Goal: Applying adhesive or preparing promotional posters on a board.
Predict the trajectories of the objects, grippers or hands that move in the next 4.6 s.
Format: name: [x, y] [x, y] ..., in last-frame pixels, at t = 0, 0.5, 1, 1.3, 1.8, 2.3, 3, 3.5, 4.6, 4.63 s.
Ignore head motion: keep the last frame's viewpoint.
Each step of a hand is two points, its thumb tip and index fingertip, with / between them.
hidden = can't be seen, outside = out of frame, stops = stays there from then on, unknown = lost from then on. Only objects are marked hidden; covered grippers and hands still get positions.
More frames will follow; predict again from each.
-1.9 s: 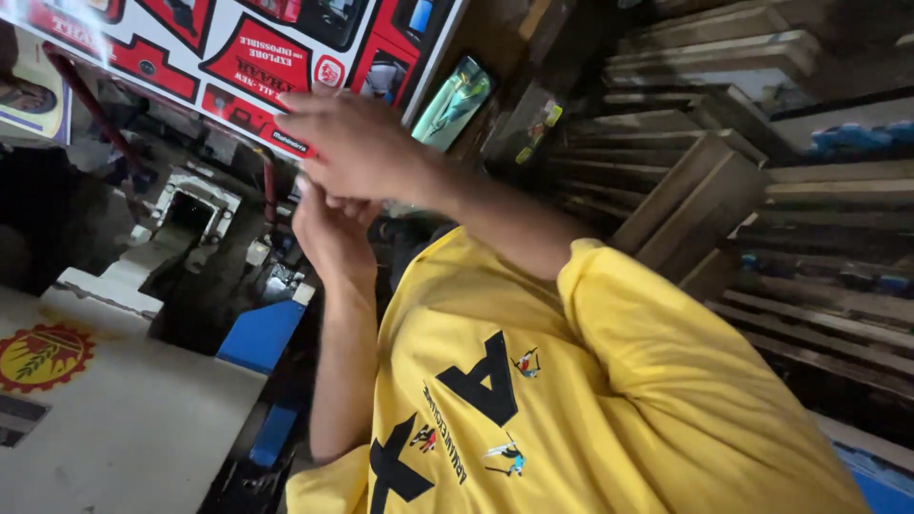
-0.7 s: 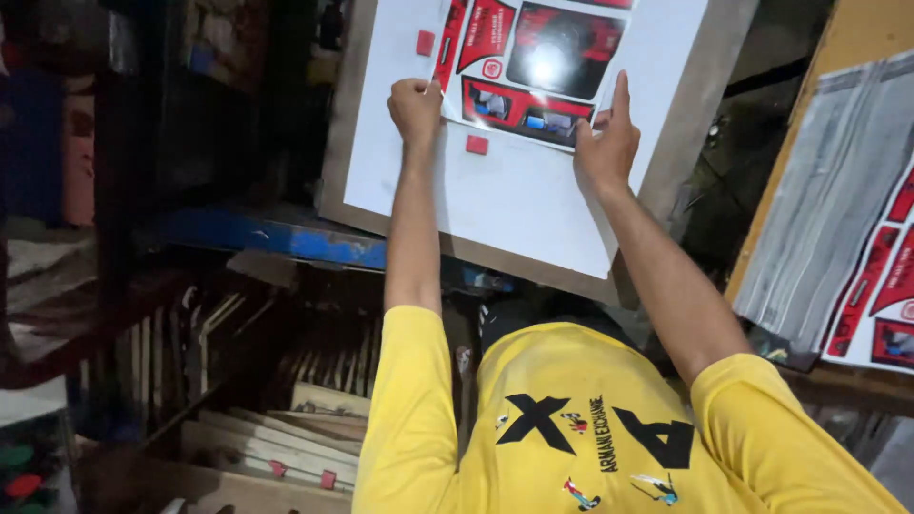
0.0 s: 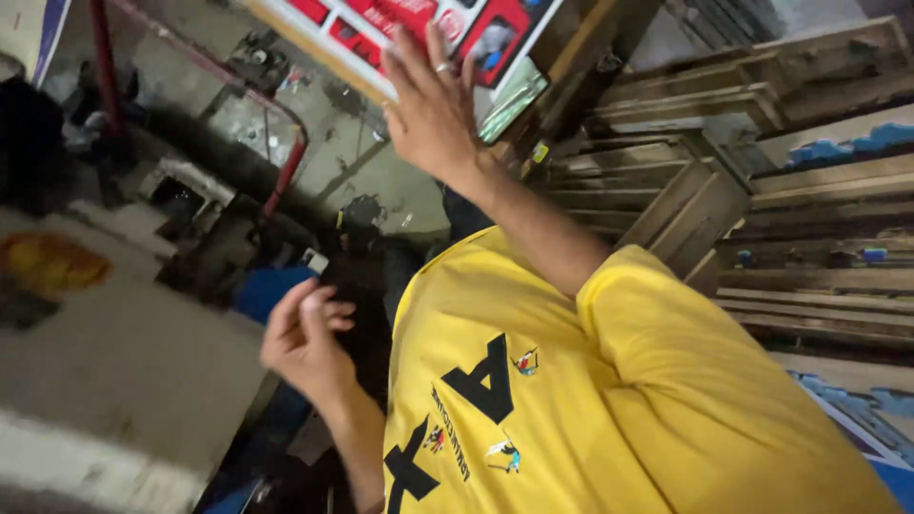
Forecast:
red car-print sticker sheet: [414, 29] [312, 55] [311, 107] [93, 143] [104, 134] hidden hidden hidden hidden hidden
red car-print sticker sheet: hidden hidden hidden outside outside outside [308, 39] [250, 81] outside outside
left hand: [301, 298]/[299, 284] [360, 178]/[376, 180] [272, 180]/[221, 152] [158, 301]/[177, 294] [102, 233]/[112, 238] [171, 358]/[194, 346] [363, 204]/[377, 202] [256, 193]/[226, 162] [75, 304]/[65, 313] [57, 326]/[43, 327]
right hand: [388, 117]/[377, 56] [348, 150]/[319, 109] unknown

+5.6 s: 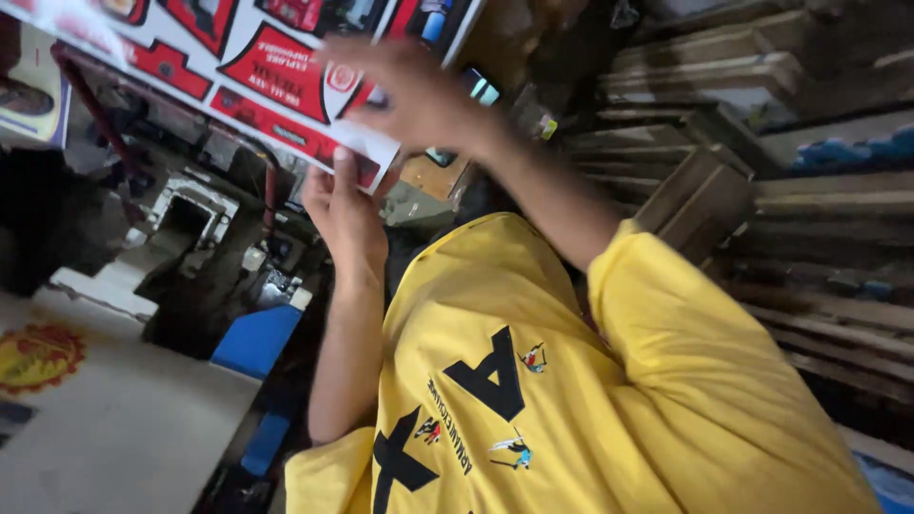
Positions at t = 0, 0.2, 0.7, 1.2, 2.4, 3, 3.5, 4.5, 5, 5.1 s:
red car-print sticker sheet: [264, 50] [188, 131] outside outside hidden hidden hidden hidden hidden hidden
red car-print sticker sheet: hidden outside outside outside outside [155, 28] [114, 39] hidden hidden hidden
red car-print sticker sheet: hidden hidden hidden hidden hidden [503, 1] [503, 1] [503, 1] outside outside
left hand: [333, 151]/[344, 137] [266, 163]/[250, 134] [114, 235]/[146, 233] [126, 170]/[142, 183] [359, 127]/[380, 122] [218, 182]/[213, 162] [146, 140]/[165, 146] [387, 178]/[383, 166] [354, 79]/[349, 60] [321, 77]/[297, 47]
right hand: [349, 121]/[323, 57] [434, 31]/[445, 1] [276, 90]/[238, 27] [236, 116]/[187, 71] [356, 111]/[351, 84] [408, 10]/outside [277, 70]/[248, 8] [402, 78]/[375, 19] [384, 29]/outside outside

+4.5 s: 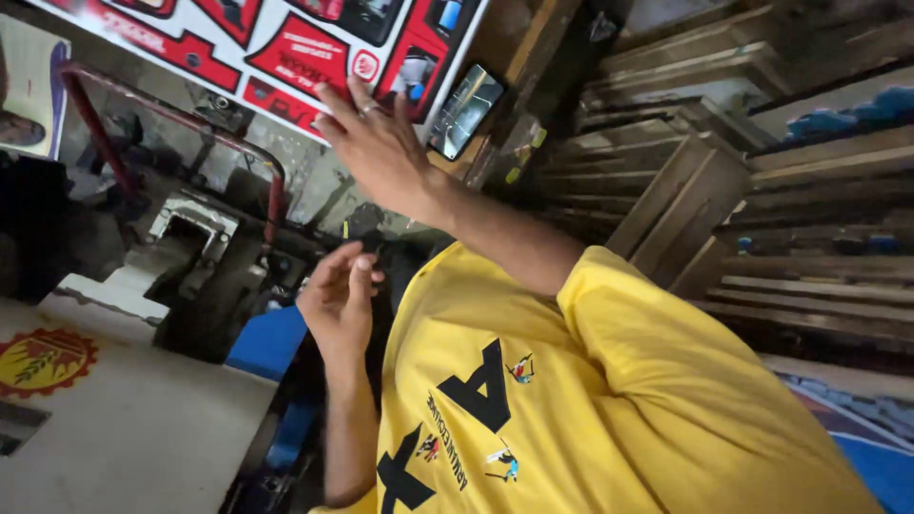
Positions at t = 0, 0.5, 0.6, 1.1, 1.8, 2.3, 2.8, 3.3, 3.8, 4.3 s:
red car-print sticker sheet: [271, 36] [227, 113] [246, 121] [16, 168] [22, 212] hidden hidden hidden hidden hidden
red car-print sticker sheet: hidden hidden hidden [449, 74] [449, 74] [449, 74] outside [125, 91] [27, 140] outside
left hand: [362, 261]/[357, 248] [315, 180]/[309, 161] [280, 189]/[255, 165] [115, 324]/[146, 311] [137, 268]/[144, 282] [347, 271]/[343, 259] [349, 177]/[362, 165] [208, 204]/[161, 167] [164, 225]/[188, 228] [131, 268]/[124, 264]
right hand: [364, 161]/[330, 116] [336, 129]/[312, 83] [366, 74]/[365, 36] [277, 121]/[233, 53] [261, 198]/[228, 187] [402, 108]/[383, 48] [326, 161]/[308, 124] [398, 47]/[389, 8] [250, 114]/[221, 70] [237, 162]/[188, 151]

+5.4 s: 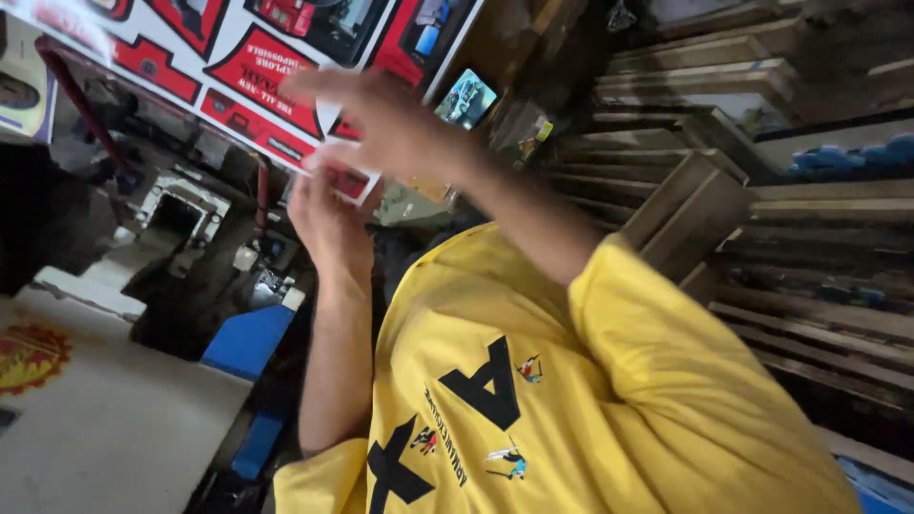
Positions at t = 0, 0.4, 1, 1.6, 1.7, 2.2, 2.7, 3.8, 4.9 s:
red car-print sticker sheet: [257, 50] outside outside hidden hidden hidden hidden hidden hidden
red car-print sticker sheet: hidden [340, 48] [340, 48] [340, 48] [340, 48] [340, 48] outside outside outside
left hand: [320, 161]/[335, 156] [153, 235]/[121, 206] [89, 160]/[106, 170] [94, 330]/[100, 323] [189, 342]/[206, 338] [379, 189]/[382, 180] [357, 138]/[364, 134] [342, 127]/[330, 129] [349, 95]/[349, 84]
right hand: [324, 146]/[295, 79] [370, 78]/[359, 48] [192, 106]/[150, 46] [298, 87]/[264, 38] [343, 87]/[324, 32] [359, 106]/[356, 84] [319, 95]/[328, 77] [321, 120]/[313, 86] [349, 133]/[342, 125]

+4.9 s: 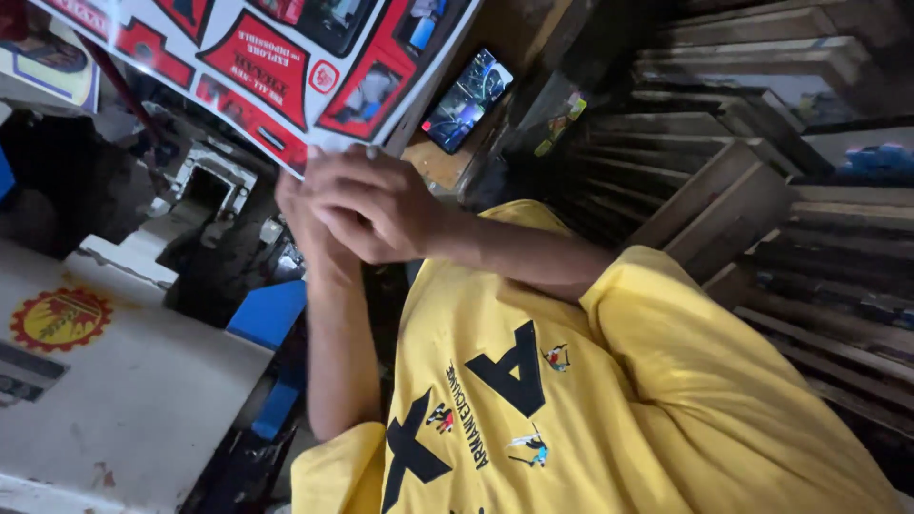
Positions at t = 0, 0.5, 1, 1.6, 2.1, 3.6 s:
red car-print sticker sheet: [271, 57] [132, 97] [39, 112] outside hidden hidden
red car-print sticker sheet: hidden [323, 31] [323, 31] [323, 31] [323, 31] [32, 88]
left hand: [329, 149]/[331, 136] [163, 219]/[170, 210] [97, 191]/[124, 196] [46, 366]/[42, 354] [336, 224]/[336, 211] [104, 158]/[117, 161]
right hand: [326, 195]/[319, 186] [361, 107]/[328, 73] [154, 143]/[125, 87] [185, 199]/[131, 174] [326, 137]/[305, 91] [189, 95]/[155, 36]

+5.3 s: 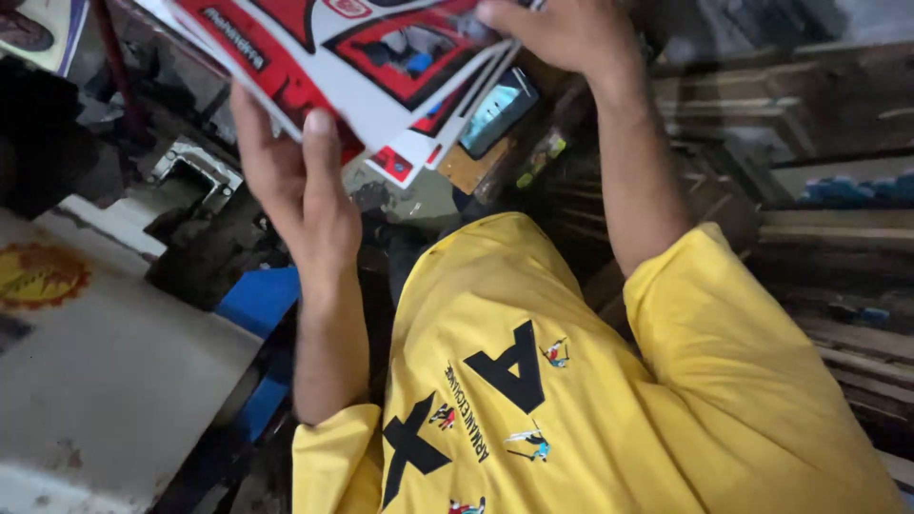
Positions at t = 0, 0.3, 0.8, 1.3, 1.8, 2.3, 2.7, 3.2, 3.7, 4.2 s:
red car-print sticker sheet: [350, 43] [155, 62] [27, 33] outside hidden hidden hidden hidden hidden hidden
red car-print sticker sheet: [436, 121] [436, 121] [436, 121] [436, 121] [436, 121] outside outside outside outside hidden
left hand: [316, 114]/[260, 67] [203, 194]/[218, 177] [52, 94]/[63, 100] [102, 298]/[98, 282] [410, 219]/[410, 205] [309, 147]/[303, 133] [240, 209]/[196, 170] [161, 96]/[164, 102] [83, 222]/[64, 208] [433, 190]/[428, 175]
right hand: [474, 6]/[493, 2] [416, 44]/outside [210, 50]/outside [450, 53]/outside [405, 147]/[396, 96] [442, 40]/outside [436, 48]/[406, 39] [302, 31]/outside [347, 62]/outside [450, 59]/outside

